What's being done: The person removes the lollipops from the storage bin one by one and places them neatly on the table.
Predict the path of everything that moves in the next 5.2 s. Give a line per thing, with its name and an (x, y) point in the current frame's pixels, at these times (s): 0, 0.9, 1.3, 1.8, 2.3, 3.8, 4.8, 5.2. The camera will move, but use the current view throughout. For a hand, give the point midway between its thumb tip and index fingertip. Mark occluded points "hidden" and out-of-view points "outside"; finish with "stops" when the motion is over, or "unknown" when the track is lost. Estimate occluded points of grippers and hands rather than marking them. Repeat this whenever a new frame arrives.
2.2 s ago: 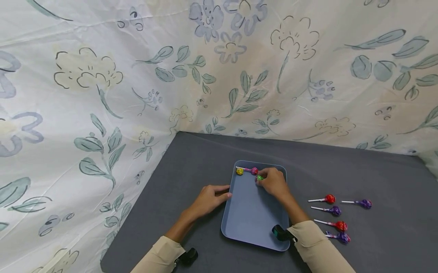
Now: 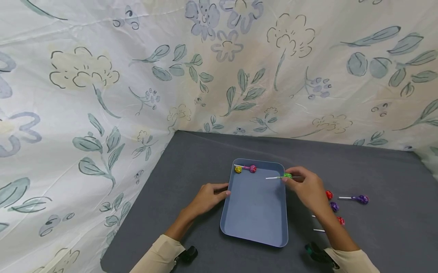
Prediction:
green lollipop: (285, 176) (313, 186) (325, 190) (342, 197) (355, 204) (364, 212) stops
right hand: (287, 176) (314, 185) (326, 189) (345, 194) (361, 202) (374, 211) (335, 190) (317, 186)

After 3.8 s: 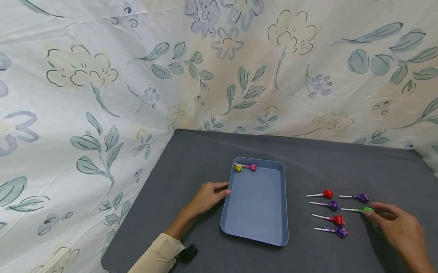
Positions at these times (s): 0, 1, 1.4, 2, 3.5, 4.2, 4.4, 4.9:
right hand: (375, 210) (335, 189) (318, 185) (296, 175) (269, 163) (262, 164) (261, 164) (256, 165)

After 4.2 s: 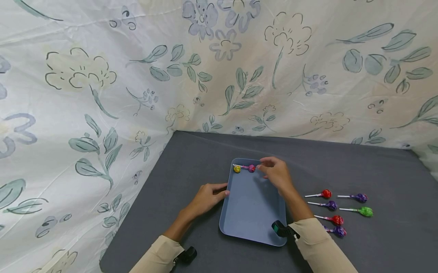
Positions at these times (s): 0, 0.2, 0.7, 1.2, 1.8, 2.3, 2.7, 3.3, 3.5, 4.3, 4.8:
pink lollipop: (250, 168) (250, 168) (250, 168) (249, 169) (250, 171) (255, 170) (263, 171) (276, 176) (282, 176) (307, 194) (324, 203)
right hand: (261, 164) (259, 165) (255, 166) (250, 169) (252, 172) (255, 170) (264, 170) (277, 174) (283, 176) (307, 191) (324, 199)

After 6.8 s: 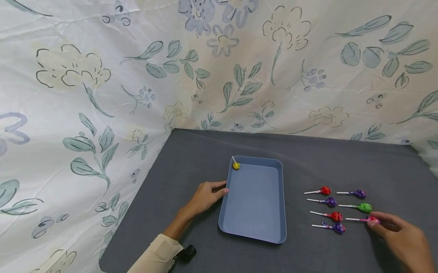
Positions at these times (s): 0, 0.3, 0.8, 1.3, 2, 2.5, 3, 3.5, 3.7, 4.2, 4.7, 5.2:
pink lollipop: (370, 221) (370, 221) (367, 227) (362, 229) stops
right hand: (374, 220) (374, 221) (373, 223) (375, 214) (335, 184) (309, 178) (292, 175) (277, 171) (273, 169) (260, 168) (250, 165) (244, 164)

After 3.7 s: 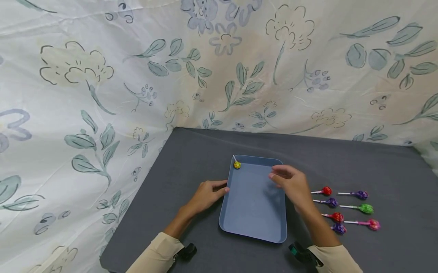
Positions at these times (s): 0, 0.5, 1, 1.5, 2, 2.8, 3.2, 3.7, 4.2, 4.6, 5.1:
yellow lollipop: (237, 165) (237, 165) (237, 165) (237, 165) (237, 165) (233, 167) (233, 167) (236, 166) (239, 166) (241, 168) (253, 173)
right hand: (272, 171) (260, 169) (250, 166) (244, 165) (240, 167) (236, 169) (235, 167) (236, 168) (239, 168) (241, 169) (253, 173)

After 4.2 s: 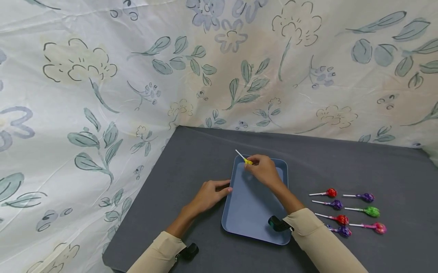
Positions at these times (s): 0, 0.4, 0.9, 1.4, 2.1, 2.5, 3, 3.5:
yellow lollipop: (248, 162) (251, 162) (264, 167) (278, 174) (306, 185) (321, 194) (341, 207) hidden
right hand: (247, 163) (250, 164) (263, 167) (278, 173) (305, 183) (320, 193) (339, 202) unknown

